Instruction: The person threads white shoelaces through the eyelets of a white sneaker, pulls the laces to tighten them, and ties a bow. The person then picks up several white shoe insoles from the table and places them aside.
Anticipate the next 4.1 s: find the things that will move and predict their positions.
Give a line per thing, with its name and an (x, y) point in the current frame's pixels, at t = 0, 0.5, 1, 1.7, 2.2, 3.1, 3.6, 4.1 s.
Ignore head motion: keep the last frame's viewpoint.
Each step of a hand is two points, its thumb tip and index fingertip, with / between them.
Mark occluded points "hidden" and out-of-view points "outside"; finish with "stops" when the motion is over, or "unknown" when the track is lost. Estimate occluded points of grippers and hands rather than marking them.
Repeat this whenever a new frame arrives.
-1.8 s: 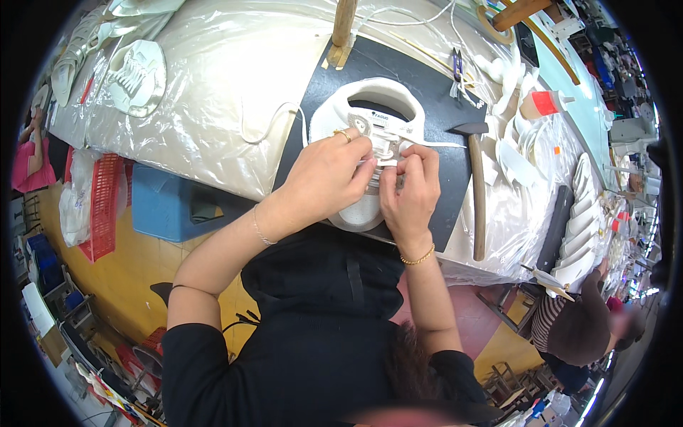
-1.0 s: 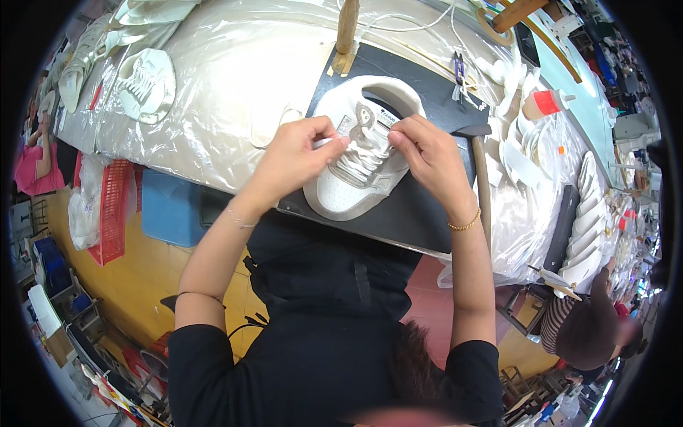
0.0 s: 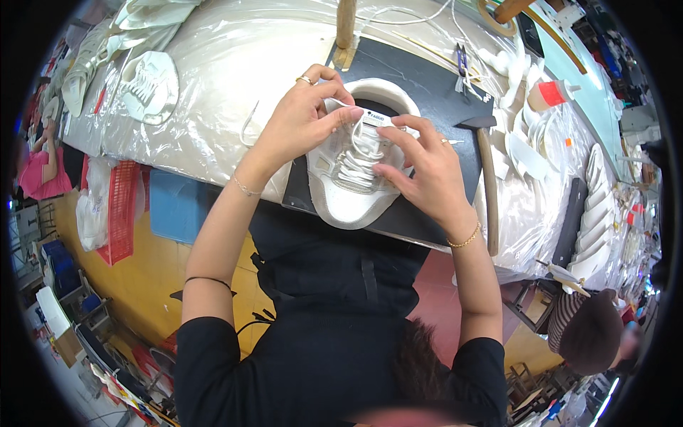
white sneaker upper: (361, 153) (371, 153) (388, 188) (388, 188) (388, 188) (383, 180) (390, 196) (394, 208)
white shoelace: (359, 160) (373, 160) (395, 198) (399, 210) (395, 202) (413, 191) (410, 208) (411, 219)
left hand: (359, 114)/(348, 105) (342, 111)/(339, 114) (285, 311)/(299, 288) (397, 288)/(392, 271) (324, 194)/(317, 180) (357, 180)/(373, 177) (358, 180)/(377, 178) (374, 211)/(380, 196)
right hand: (381, 168)/(382, 133) (392, 167)/(393, 129) (428, 329)/(423, 304) (387, 293)/(386, 256) (429, 209)/(428, 203) (420, 199)/(428, 198) (417, 213)/(426, 212) (415, 242)/(426, 236)

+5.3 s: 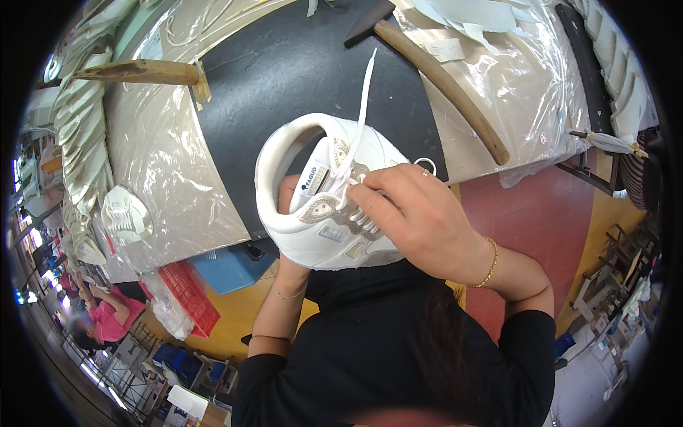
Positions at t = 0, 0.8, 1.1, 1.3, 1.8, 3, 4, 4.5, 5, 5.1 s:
white sneaker upper: (333, 194) (327, 195) (327, 197) (328, 188) (328, 178) (321, 136) (315, 137) (314, 134) (303, 142) (303, 142)
white shoelace: (352, 194) (346, 200) (346, 200) (350, 184) (352, 172) (336, 142) (329, 143) (343, 130) (297, 159) (300, 158)
left hand: (334, 208)/(314, 173) (303, 213)/(297, 184) (312, 206)/(300, 174) (329, 196)/(317, 160) (308, 175)/(315, 148) (328, 168)/(307, 130) (315, 240)/(301, 189) (133, 300)/(130, 292) (150, 391)/(135, 379) (140, 370)/(129, 350)
right hand: (377, 214)/(359, 191) (366, 209)/(349, 197) (358, 200)/(346, 195) (361, 184)/(346, 181) (354, 171)/(351, 161) outside (367, 71)/(342, 59) (350, 110)/(328, 82) (301, 222)/(274, 207) (307, 230)/(285, 213)

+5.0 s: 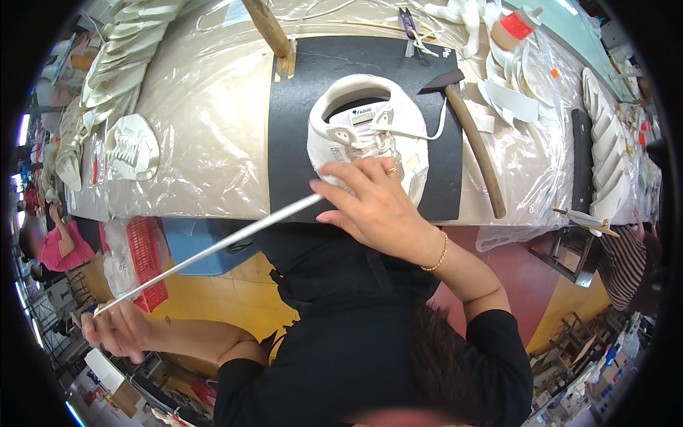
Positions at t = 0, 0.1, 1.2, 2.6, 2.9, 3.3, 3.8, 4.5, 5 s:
white sneaker upper: (368, 147) (368, 147) (367, 151) (372, 158) (371, 158) (372, 166) stops
white shoelace: (369, 156) (370, 157) (367, 165) (367, 171) (367, 171) (370, 179) (380, 166) (391, 160) (386, 165)
left hand: (95, 337)/(85, 316) (92, 309)/(91, 279) (355, 161)/(350, 160) (356, 166)/(351, 142) (353, 165)/(348, 149) (357, 163)/(354, 155) (363, 154)/(354, 154) (366, 151)/(358, 155) (362, 158)/(364, 150)
right hand: (334, 214)/(323, 189) (335, 223)/(327, 200) (375, 157)/(375, 142) (380, 152)/(370, 151) (375, 153)/(371, 154) (374, 163)/(373, 160) (525, 78)/(516, 75) (632, 101)/(627, 96) (588, 97)/(583, 78)

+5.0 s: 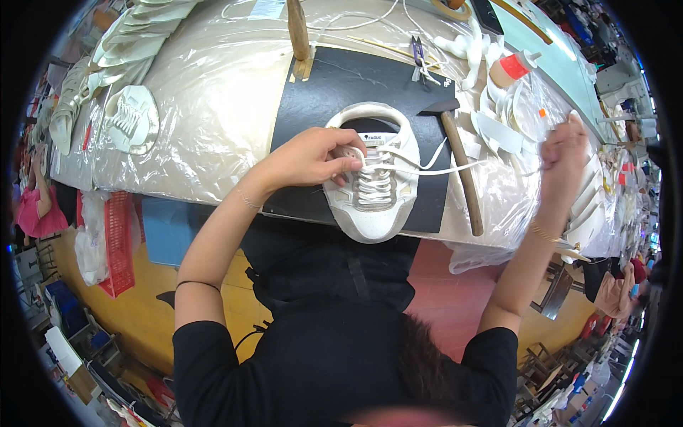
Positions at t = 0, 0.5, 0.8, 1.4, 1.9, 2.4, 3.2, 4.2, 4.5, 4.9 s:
left hand: (360, 164)/(362, 158) (365, 167)/(362, 162) (367, 163)/(361, 161) (368, 167)/(362, 165) (365, 174)/(365, 157) (359, 187)/(365, 165) (367, 167)/(359, 170) (371, 191)/(365, 167) stops
right hand: (569, 132)/(567, 116) (377, 183)/(381, 174) (379, 186)/(381, 178) (370, 189)/(379, 181) (373, 198)/(382, 189) (391, 202)/(403, 181) (534, 166)/(546, 173) (406, 205)/(415, 199) (398, 181)/(403, 170) (393, 173)/(398, 167)

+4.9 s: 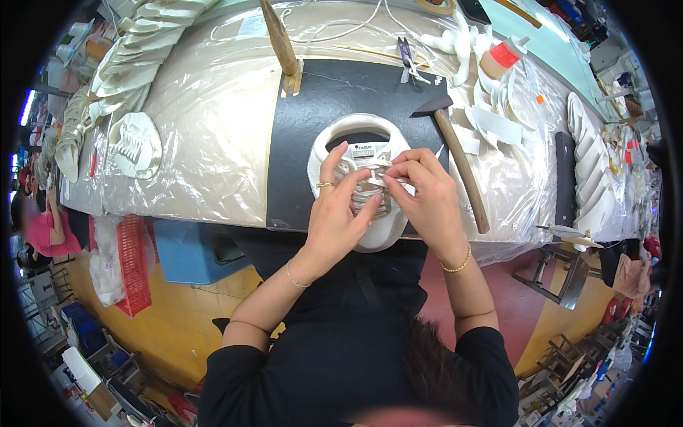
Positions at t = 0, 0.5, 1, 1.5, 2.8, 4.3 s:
white sneaker upper: (362, 181) (365, 181) (366, 183) (366, 181) (356, 167) (353, 169)
white shoelace: (372, 184) (372, 188) (374, 190) (367, 190) (355, 176) (355, 174)
left hand: (375, 200)/(367, 174) (373, 199)/(371, 172) (370, 196)/(371, 174) (355, 176)/(358, 164) (185, 155)/(190, 155) (347, 168)/(340, 156)
right hand: (389, 178)/(394, 171) (381, 180)/(384, 170) (378, 175)/(379, 152) (378, 175)/(369, 160) (375, 143)/(397, 161) (382, 180)/(383, 166)

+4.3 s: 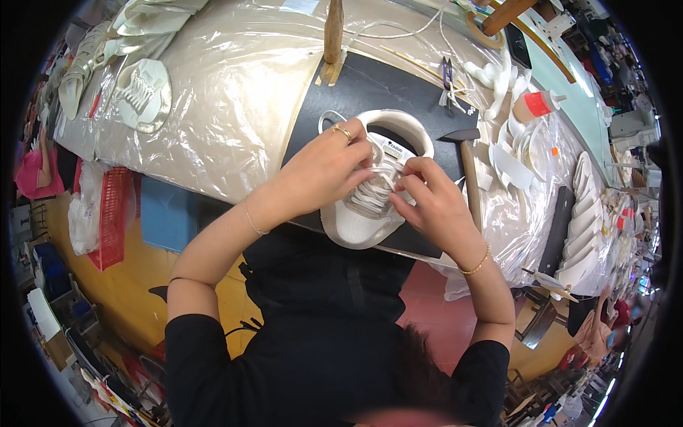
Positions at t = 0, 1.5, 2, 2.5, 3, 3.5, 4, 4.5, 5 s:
white sneaker upper: (375, 178) (372, 178) (361, 178) (361, 178) (355, 179) (355, 182) (357, 186) (358, 186) (368, 195)
white shoelace: (375, 184) (374, 175) (349, 180) (354, 181) (349, 180) (349, 185) (347, 189) (350, 191) (366, 195)
left hand: (368, 175)/(365, 162) (312, 115)/(312, 106) (63, 273)/(36, 222) (341, 149)/(343, 141) (346, 156)/(347, 138) (351, 156)/(340, 134) (348, 174)/(343, 155) (346, 174)/(338, 162) (360, 175)/(349, 168)
right hand: (399, 196)/(405, 183) (400, 164)/(399, 155) (353, 212)/(356, 174) (378, 204)/(387, 203) (370, 162)/(365, 150) (370, 168)/(359, 156) (362, 168)/(354, 157) (372, 152)/(376, 149) (518, 91)/(507, 93)

